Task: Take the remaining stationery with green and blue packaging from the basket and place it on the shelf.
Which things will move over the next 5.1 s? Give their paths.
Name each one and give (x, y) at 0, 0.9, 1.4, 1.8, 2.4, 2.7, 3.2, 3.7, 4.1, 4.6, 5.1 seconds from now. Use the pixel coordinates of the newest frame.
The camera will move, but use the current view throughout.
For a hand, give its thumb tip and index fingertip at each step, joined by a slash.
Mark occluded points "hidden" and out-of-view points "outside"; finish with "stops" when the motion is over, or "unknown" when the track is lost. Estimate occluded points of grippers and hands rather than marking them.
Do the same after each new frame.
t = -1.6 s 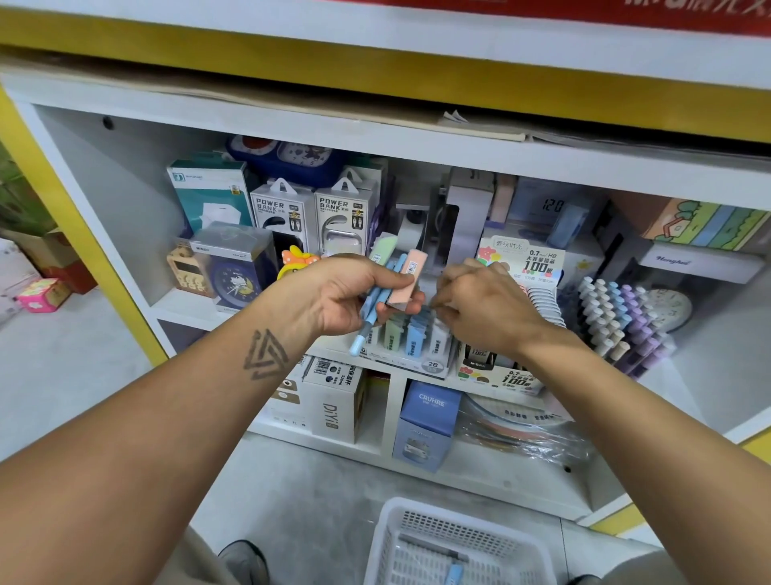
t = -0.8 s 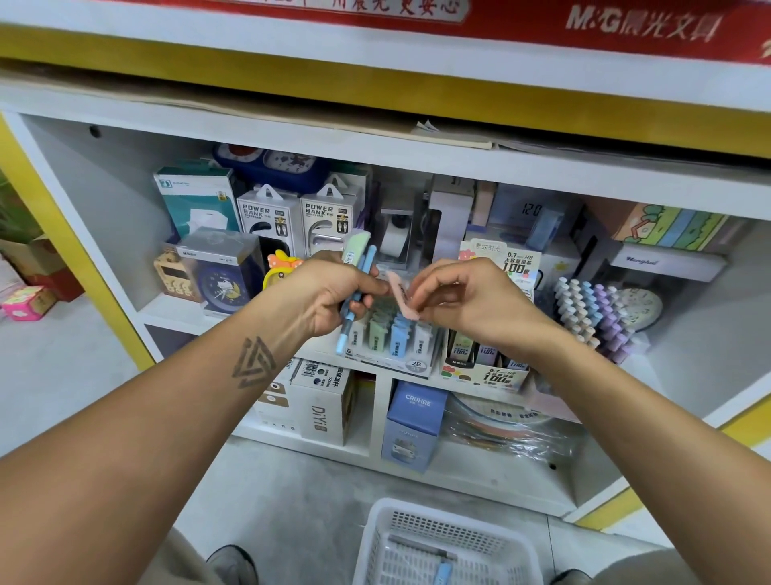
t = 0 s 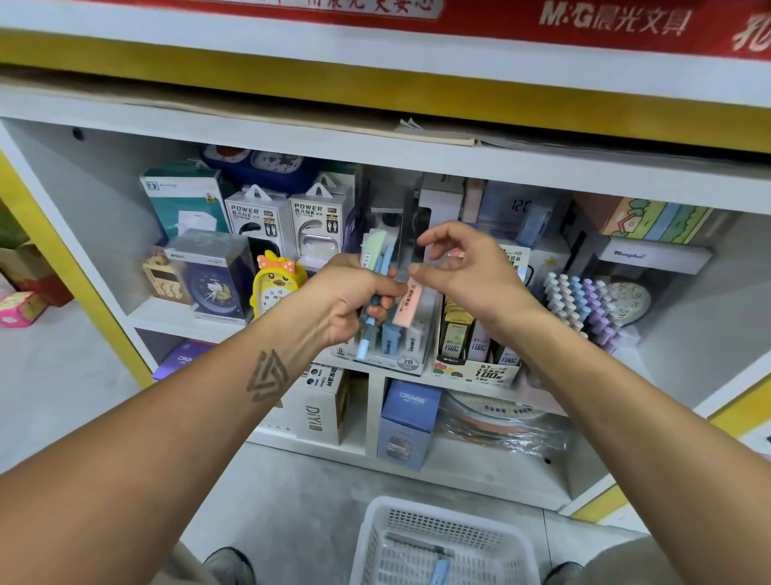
pink lead refill case: (408, 303) hidden hidden (413, 342) stops
light blue pen: (372, 311) (362, 309) (382, 271) (430, 251) (621, 318) (602, 331) hidden hidden hidden hidden hidden
blue lead refill case: hidden (348, 309) (365, 288) (418, 299) (502, 318) (526, 328) (527, 332) (515, 319) (435, 294) (415, 270) (397, 291)
green lead refill case: (372, 250) (343, 257) (344, 241) (361, 247) (489, 270) (510, 283) (509, 289) (485, 281) (389, 247) (328, 235) (331, 244)
white lead refill case: hidden hidden hidden hidden hidden hidden hidden (498, 289) (406, 254) (344, 241) (345, 258)
left hand: (405, 296)/(396, 278) (378, 287)/(390, 289) (387, 261)/(400, 262) (392, 272)/(394, 273) (522, 308)/(519, 306) (545, 319)/(547, 319) (544, 327)/(544, 323) (514, 329)/(525, 317) (418, 288)/(426, 282) (366, 265)/(368, 264) (350, 284)/(354, 280)
right hand: (412, 271)/(416, 252) (431, 326)/(424, 329) (385, 320)/(391, 307) (466, 253)/(464, 245) (648, 264)/(660, 250) (605, 316)/(617, 307) (594, 329)/(601, 328) (535, 301)/(528, 286) (443, 302)/(447, 296) (425, 253)/(416, 241) (405, 296)/(397, 288)

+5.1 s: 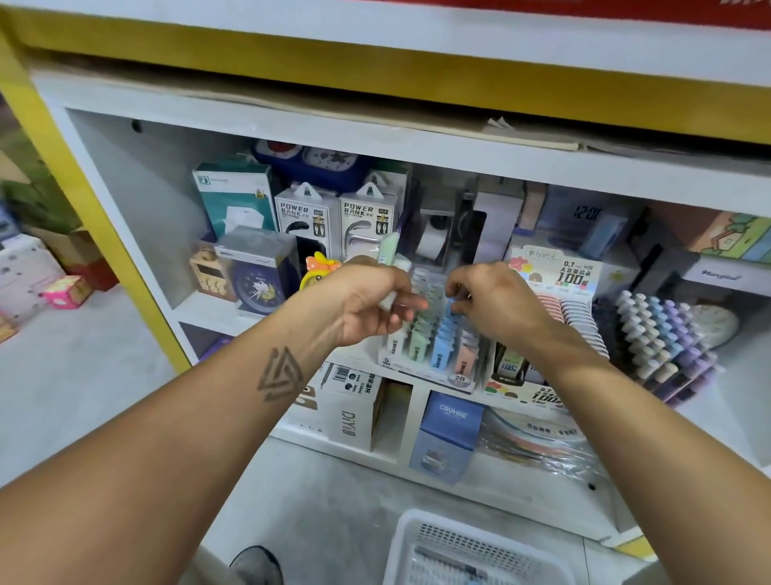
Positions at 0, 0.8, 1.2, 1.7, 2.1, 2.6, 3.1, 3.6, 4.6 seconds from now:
green lead refill case: (388, 250) (392, 250) (381, 251) (388, 282) (400, 289) (412, 284) (454, 283) (462, 279) hidden
white lead refill case: (401, 265) (427, 283) (452, 281) (477, 291) hidden hidden hidden hidden hidden
left hand: (406, 293)/(409, 289) (424, 293)/(430, 288) (423, 269)/(403, 281) (401, 279)/(411, 287) (408, 288)/(417, 293) (405, 298)/(426, 293) (425, 290)/(440, 292) (420, 335)/(433, 292) (422, 339)/(434, 296)
right hand: (458, 307)/(450, 298) (448, 288)/(438, 263) (470, 269)/(472, 265) (489, 274)/(475, 272) (476, 309)/(465, 308) (472, 306)/(458, 303) (472, 264)/(472, 256) (481, 268)/(478, 266) (466, 279)/(449, 277)

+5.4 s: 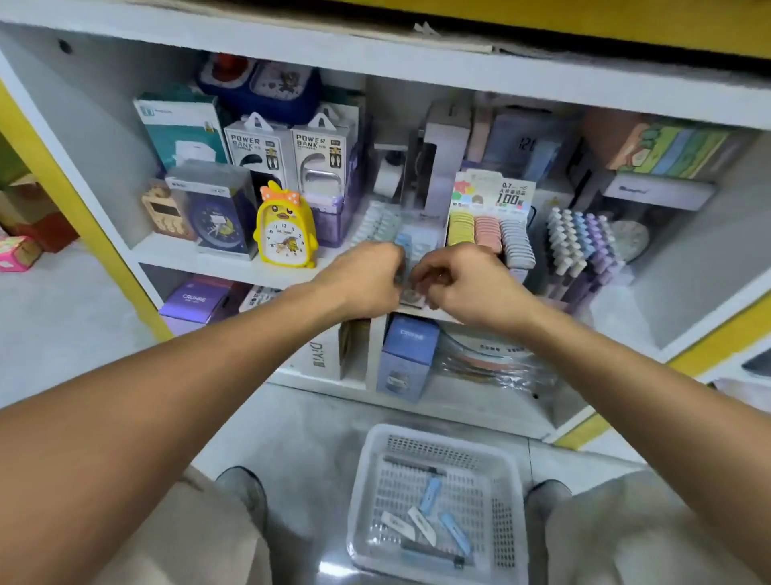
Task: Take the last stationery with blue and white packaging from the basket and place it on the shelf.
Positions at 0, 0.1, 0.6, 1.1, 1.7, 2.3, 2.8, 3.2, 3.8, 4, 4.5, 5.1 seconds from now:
grey pen: (414, 466) (414, 466) (414, 466) (414, 466) (414, 466) (414, 466) (414, 466) (414, 466) (414, 466) (419, 466) (426, 522) (490, 397)
grey pen: (431, 551) (431, 551) (431, 551) (435, 538) (438, 524) (446, 515) (444, 493) (456, 490) (464, 497) (466, 499) (466, 487) (516, 408)
light blue pen: hidden hidden hidden hidden hidden (439, 514) (438, 496) (449, 490) (454, 496) (455, 497) (456, 496) (499, 414)
blue lead refill case: (430, 495) (430, 495) (430, 495) (430, 495) (430, 495) (430, 495) (430, 495) (430, 495) (440, 506) (439, 501) (437, 486) (474, 380)
blue lead refill case: (455, 533) (455, 533) (455, 533) hidden hidden hidden (429, 515) hidden hidden hidden hidden (488, 367)
pair of white lead refill cases: (411, 526) (411, 526) (411, 526) (411, 527) (411, 529) (405, 511) (413, 519) hidden hidden hidden hidden (450, 397)
left hand: (392, 295)/(401, 289) (409, 362)/(418, 355) (393, 527)/(402, 508) (406, 539)/(433, 514) (414, 528)/(414, 505) (416, 504)/(420, 506) (438, 507)/(444, 511) (436, 500)/(422, 505) (426, 508)/(426, 493) (408, 493)/(420, 472) (443, 504)/(437, 493) (503, 381)/(497, 376)
right hand: (435, 296)/(410, 296) (448, 370)/(424, 370) (476, 544)/(476, 524) (463, 556)/(450, 523) (461, 556)/(451, 537) (439, 531)/(446, 534) (437, 509)/(434, 504) (454, 495)/(450, 500) (460, 515)/(461, 518) (459, 515)/(462, 520) (456, 503)/(458, 510) (497, 410)/(492, 412)

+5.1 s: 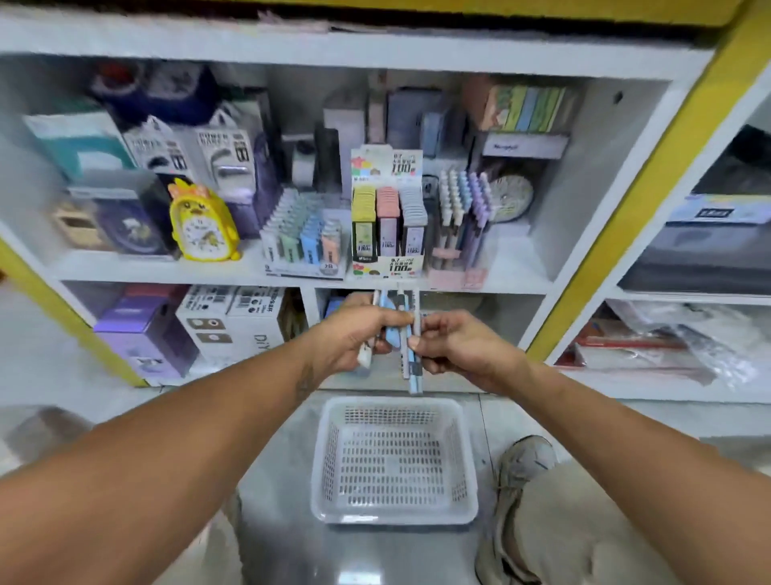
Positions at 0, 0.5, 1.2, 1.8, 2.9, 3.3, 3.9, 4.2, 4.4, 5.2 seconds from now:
grey pen: (404, 338) (418, 293) (440, 225) (442, 228) (411, 193) (420, 205) (437, 219) (442, 219) (446, 224) (452, 213)
grey pen: (417, 338) (484, 218) (520, 193) (492, 239) (489, 231) (489, 231) hidden hidden hidden hidden
light blue pen: (411, 350) (411, 244) (450, 211) (451, 214) (454, 173) (480, 196) (469, 220) (471, 225) (469, 227) hidden
blue lead refill case: (392, 328) (394, 215) (437, 182) (440, 185) (398, 165) (411, 176) (428, 187) (434, 187) (437, 187) (442, 177)
blue lead refill case: (383, 304) (373, 184) (416, 158) (419, 162) (372, 139) (386, 148) (406, 160) (412, 161) (415, 162) (413, 155)
pair of white lead refill cases: (367, 344) (365, 237) (407, 209) (409, 214) (373, 200) (384, 206) (399, 215) (405, 216) (407, 219) (417, 215)
left hand: (411, 321)/(404, 317) (407, 217)/(393, 210) (449, 185)/(430, 172) (452, 191)/(438, 180) (404, 160)/(393, 160) (421, 172)/(407, 169) (437, 186)/(422, 182) (443, 187)/(428, 181) (447, 186)/(428, 182) (449, 171)/(440, 172)
right hand: (408, 346)/(405, 349) (475, 195)/(477, 198) (528, 160)/(528, 178) (488, 224)/(491, 229) (496, 181)/(490, 169) (501, 154)/(495, 148) (472, 207)/(469, 205) (472, 211)/(474, 199) (465, 211)/(481, 197) (458, 201)/(458, 187)

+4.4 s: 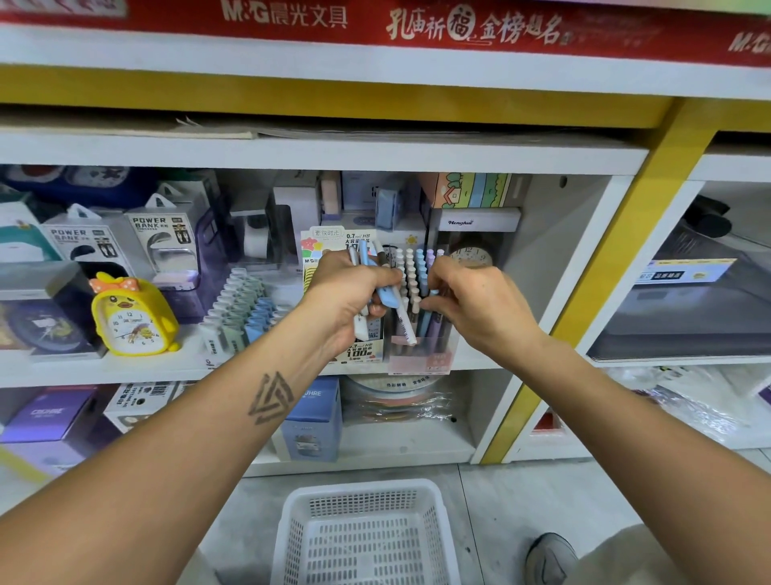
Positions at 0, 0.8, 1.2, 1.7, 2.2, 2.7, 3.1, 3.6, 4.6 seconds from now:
grey pen: (402, 314) (408, 304) (402, 266) (405, 269) (419, 292) (442, 282) (428, 307) (431, 316) hidden
blue lead refill case: (385, 289) (391, 279) (372, 268) (362, 268) (379, 266) (372, 280) (375, 289) (373, 295) (351, 286)
blue lead refill case: (364, 253) (362, 248) (340, 238) (332, 235) (362, 237) (353, 244) (360, 253) (360, 259) (338, 249)
pair of white lead refill cases: (359, 314) (369, 309) (351, 298) (339, 297) (350, 296) (346, 289) (347, 311) (343, 314) (321, 306)
left hand: (400, 277)/(380, 273) (400, 262)/(390, 264) (376, 254)/(368, 253) (373, 252)/(365, 246) (401, 259)/(395, 238) (388, 267)/(383, 255) (388, 280)/(383, 268) (384, 288)/(380, 276) (365, 279)/(359, 266)
right hand: (421, 299)/(438, 285) (411, 296)/(411, 281) (437, 294)/(418, 275) (439, 306)/(423, 284) (422, 313)/(415, 289) (443, 268)/(448, 229) (428, 303)/(436, 282) (431, 298)/(430, 284) (437, 343)/(407, 272)

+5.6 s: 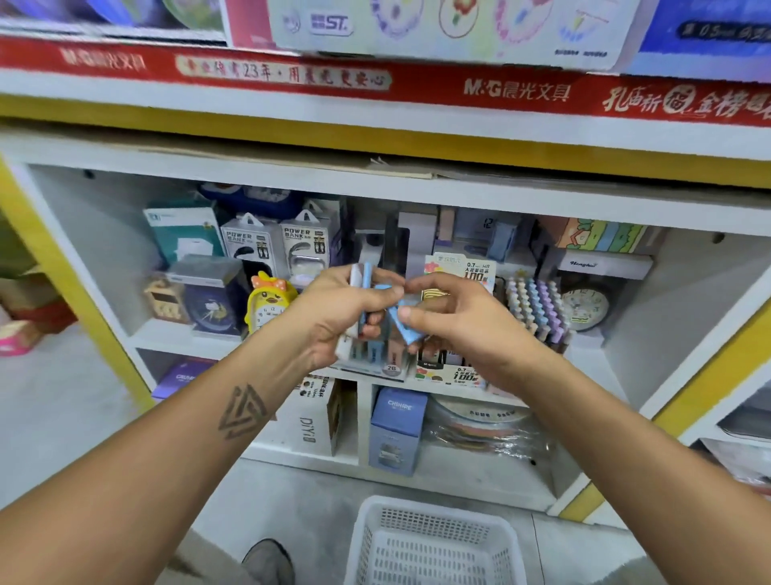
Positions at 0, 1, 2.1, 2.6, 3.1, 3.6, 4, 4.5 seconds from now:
blue lead refill case: (402, 316) (363, 283) (383, 297) hidden hidden hidden hidden hidden
blue lead refill case: (366, 287) (322, 288) (336, 299) (337, 303) (338, 306) (345, 305) (347, 310) (391, 277)
pair of white lead refill cases: (354, 302) (314, 318) (322, 324) (320, 325) (320, 330) (326, 327) stops
left hand: (398, 298)/(400, 290) (352, 296)/(355, 302) (342, 296)/(347, 292) (337, 303)/(345, 293) (338, 307)/(347, 295) (347, 308)/(354, 296) (342, 306)/(353, 296) (347, 302)/(349, 301)
right hand: (401, 311)/(402, 294) (376, 281)/(375, 261) (396, 297)/(389, 295) (393, 297)/(384, 297) (394, 299)/(386, 298) (391, 305)/(383, 306) (353, 327)/(332, 297) (388, 263)/(387, 257)

